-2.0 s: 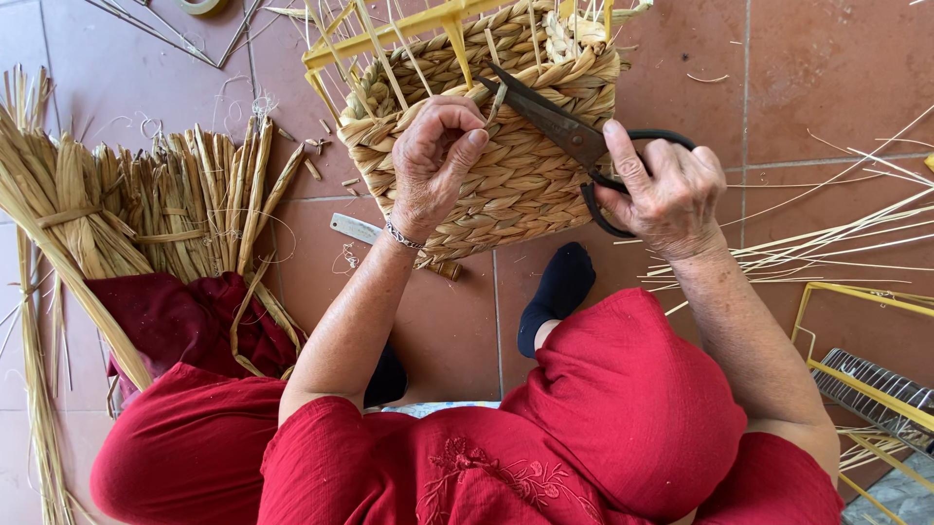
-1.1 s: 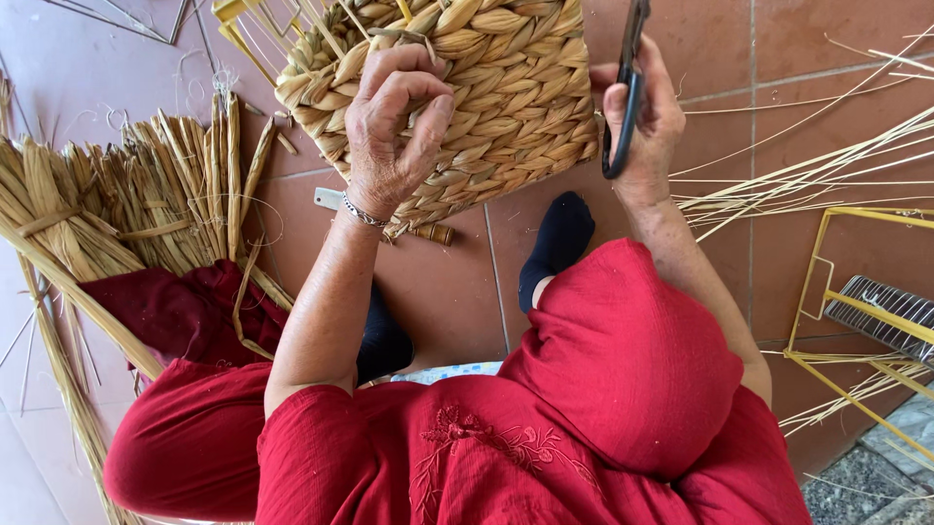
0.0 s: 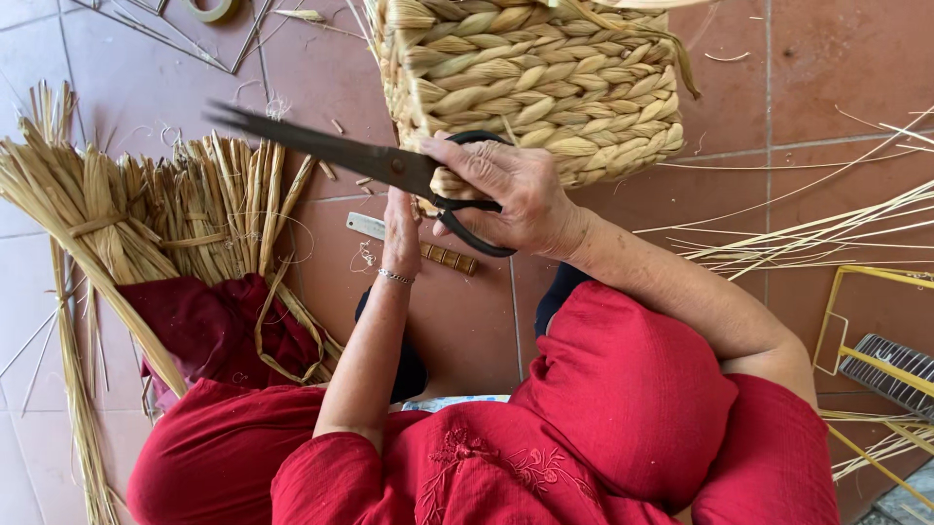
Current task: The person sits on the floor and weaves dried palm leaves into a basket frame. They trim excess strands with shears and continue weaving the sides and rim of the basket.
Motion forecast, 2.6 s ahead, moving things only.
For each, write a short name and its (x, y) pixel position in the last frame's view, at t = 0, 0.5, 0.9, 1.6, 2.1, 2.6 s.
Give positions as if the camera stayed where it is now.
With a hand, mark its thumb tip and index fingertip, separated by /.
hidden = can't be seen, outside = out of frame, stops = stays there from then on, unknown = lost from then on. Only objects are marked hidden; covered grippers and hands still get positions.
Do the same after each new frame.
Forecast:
woven basket with yellow frame: (533, 85) (472, 92) (470, 105) stops
black-handled shears: (409, 171) (690, 100) (610, 149) (531, 265) (490, 253) (495, 245)
left hand: (399, 178)/(413, 161) (365, 184)/(388, 167) (380, 173)/(387, 175) (448, 170)/(459, 172) (446, 166)/(459, 168) (444, 160)/(457, 176)
right hand: (436, 218)/(429, 138) (661, 128)/(698, 57) (599, 210)/(632, 137) (534, 276)/(554, 288) (490, 257)/(495, 267) (502, 245)/(496, 255)

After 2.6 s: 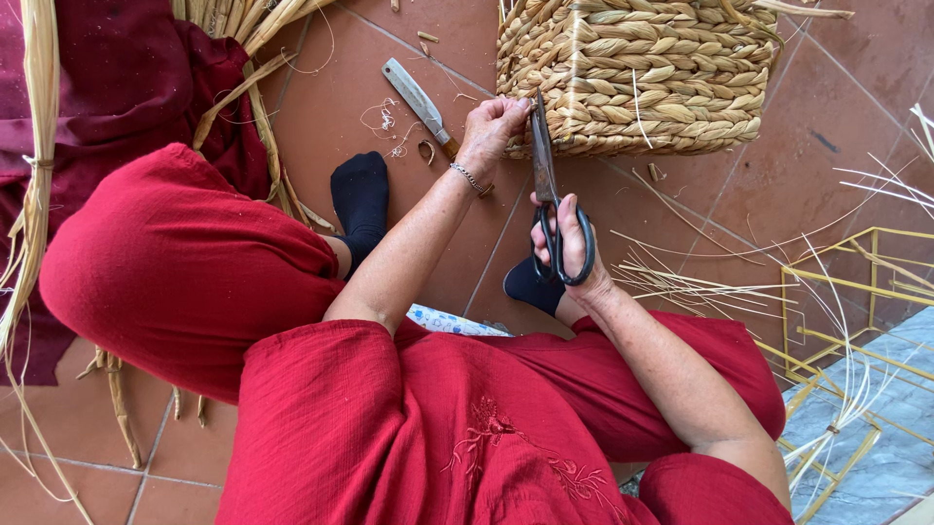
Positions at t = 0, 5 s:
black-handled shears: (550, 193) (897, 118)
right hand: (573, 195)/(532, 202) (904, 51)/(878, 67)

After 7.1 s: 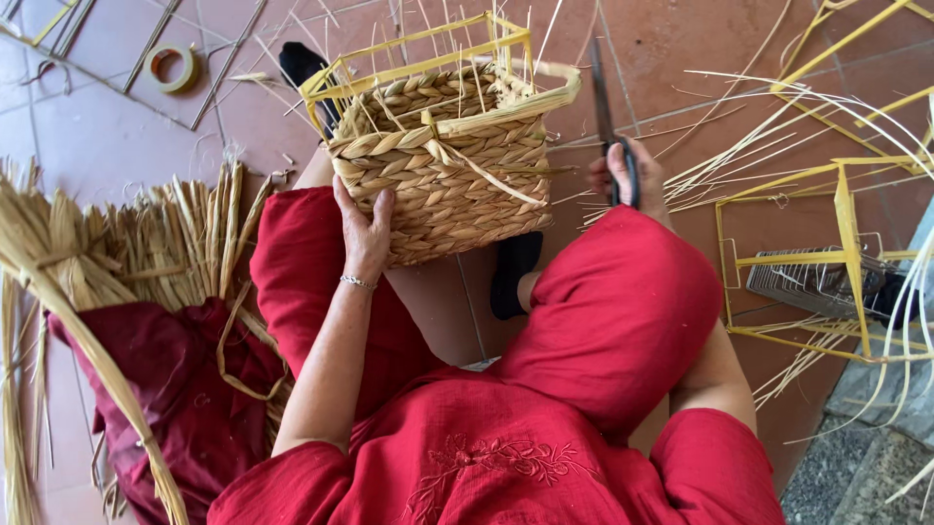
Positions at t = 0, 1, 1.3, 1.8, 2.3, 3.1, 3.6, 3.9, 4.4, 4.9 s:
woven basket with yellow frame: (438, 150) (436, 165) (444, 162) (444, 162) (444, 162) (434, 172) (430, 169) (438, 173) (435, 172) (424, 168)
black-handled shears: (609, 139) (681, 58) (649, 139) (637, 188) (621, 193) (530, 149) stops
left hand: (389, 190)/(337, 166) (389, 220)/(342, 186) (361, 167)/(338, 135) (448, 30)/(444, 46) (160, 132)/(136, 135) (361, 180)/(303, 144) (425, 162)/(418, 164) (438, 156)/(429, 174) (452, 161)/(445, 162) (443, 189)/(458, 158)
right hand: (622, 144)/(611, 140) (662, 56)/(683, 37) (644, 158)/(665, 147) (632, 218)/(648, 201) (630, 218)/(639, 210) (523, 173)/(541, 162) (502, 170)/(505, 150) (512, 190)/(522, 182) (468, 225)/(476, 190) (480, 177)/(485, 167)

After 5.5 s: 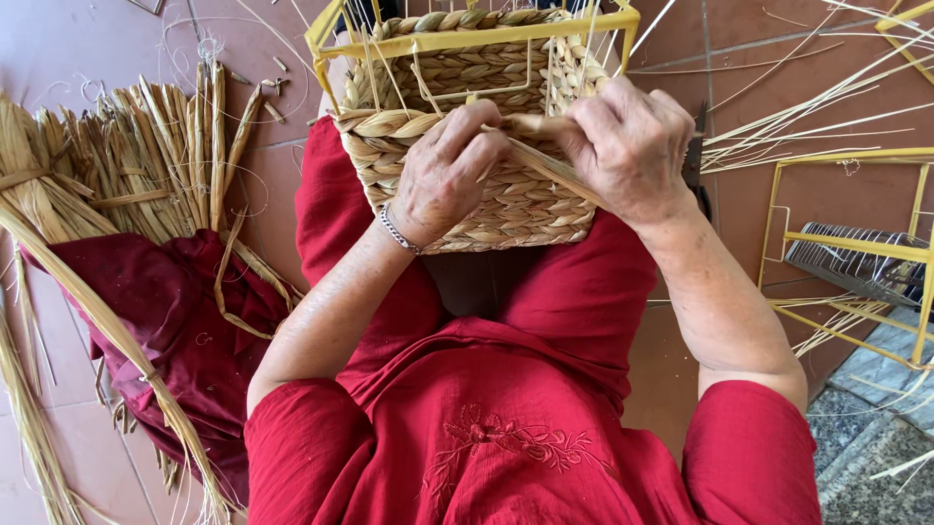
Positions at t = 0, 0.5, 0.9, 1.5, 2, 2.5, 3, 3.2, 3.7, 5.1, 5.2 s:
woven basket with yellow frame: (474, 127) (480, 127) (499, 104) (487, 117) stops
long dried palm leaf strand: hidden hidden hidden (202, 137) (214, 85) (318, 131) outside (411, 55) (425, 168) (435, 208) (429, 205)
left hand: (496, 153)/(500, 140) (502, 108)/(496, 105) (391, 85)/(365, 54) (217, 178)/(193, 162) (207, 113)/(228, 121) (297, 192)/(301, 169) (91, 194)/(86, 177) (300, 244)/(293, 240) (402, 182)/(388, 143) (419, 225)/(422, 224) (438, 224)/(415, 209)
right hand: (544, 125)/(582, 117) (589, 130)/(616, 138) (641, 100)/(667, 99) (664, 76)/(694, 52) (569, 89)/(591, 74) (420, 61)/outside outside/(793, 1) (677, 74)/(688, 75) (589, 163)/(580, 115) (513, 214)/(501, 184) (502, 223)/(496, 197)

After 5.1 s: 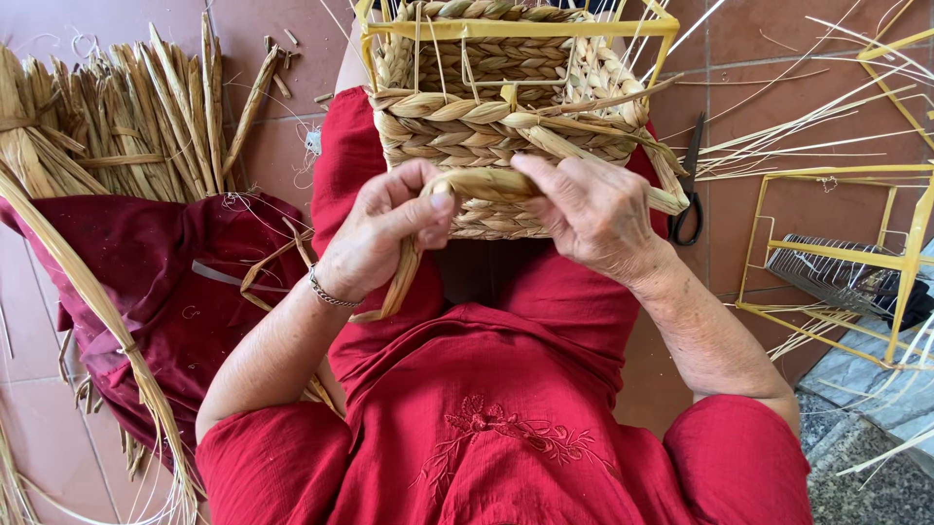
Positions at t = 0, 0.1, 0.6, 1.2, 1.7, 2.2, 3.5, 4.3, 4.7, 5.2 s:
long dried palm leaf strand: (460, 182) (453, 180) (495, 212) (514, 213) (501, 203) (477, 201) (508, 224) (504, 217) (483, 195) (481, 202)
left hand: (447, 196)/(447, 196) (460, 199)/(439, 183) (473, 228)/(475, 231) (518, 239)/(508, 182) (501, 196)/(497, 177) (465, 215)/(468, 195) (494, 247)/(495, 252) (509, 214)/(512, 199) (467, 214)/(465, 183) (448, 202)/(446, 186)
right hand: (531, 197)/(524, 166) (521, 204)/(518, 178) (535, 196)/(535, 184) (532, 195)/(529, 180) (529, 201)/(521, 190) (585, 218)/(582, 169) (546, 198)/(543, 187) (526, 212)/(526, 199) (629, 180)/(629, 161) (546, 215)/(549, 204)

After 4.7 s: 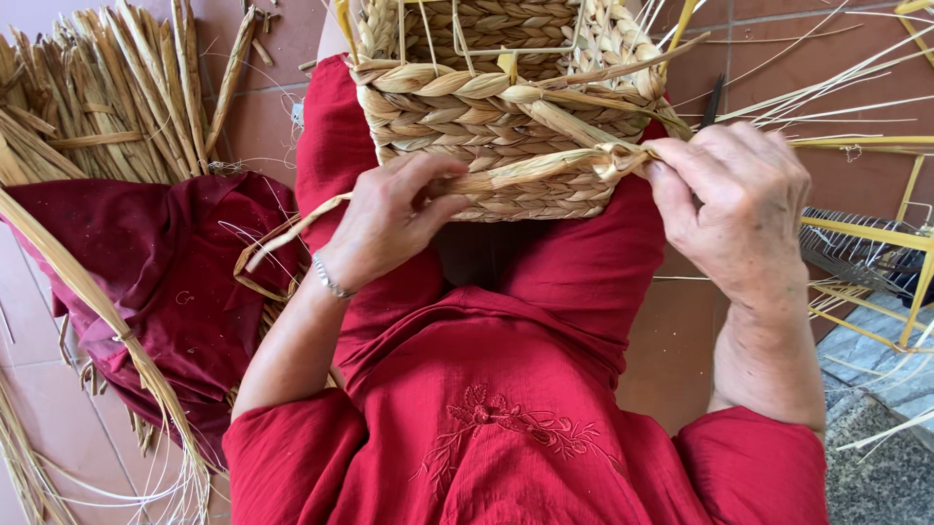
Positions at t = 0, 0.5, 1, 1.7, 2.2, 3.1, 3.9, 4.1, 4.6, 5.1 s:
long dried palm leaf strand: (482, 181) (479, 190) (478, 187) (526, 208) (567, 206) (763, 200) (719, 142) (716, 139) (732, 171) (823, 171)
left hand: (465, 202)/(462, 168) (443, 191)/(440, 175) (446, 182)/(446, 166) (395, 198)/(383, 193) (454, 230)/(454, 212) (556, 250)/(560, 214) (538, 133)/(547, 127) (540, 127)/(544, 118) (535, 73)/(542, 59) (562, 139)/(601, 90)
right hand: (641, 163)/(643, 142) (550, 202)/(553, 191) (552, 194)/(548, 181) (675, 222)/(687, 187) (834, 147)/(814, 130) outside (561, 107)/(589, 103) (552, 99)/(581, 96) (590, 165)/(616, 151) (638, 118)/(682, 99)

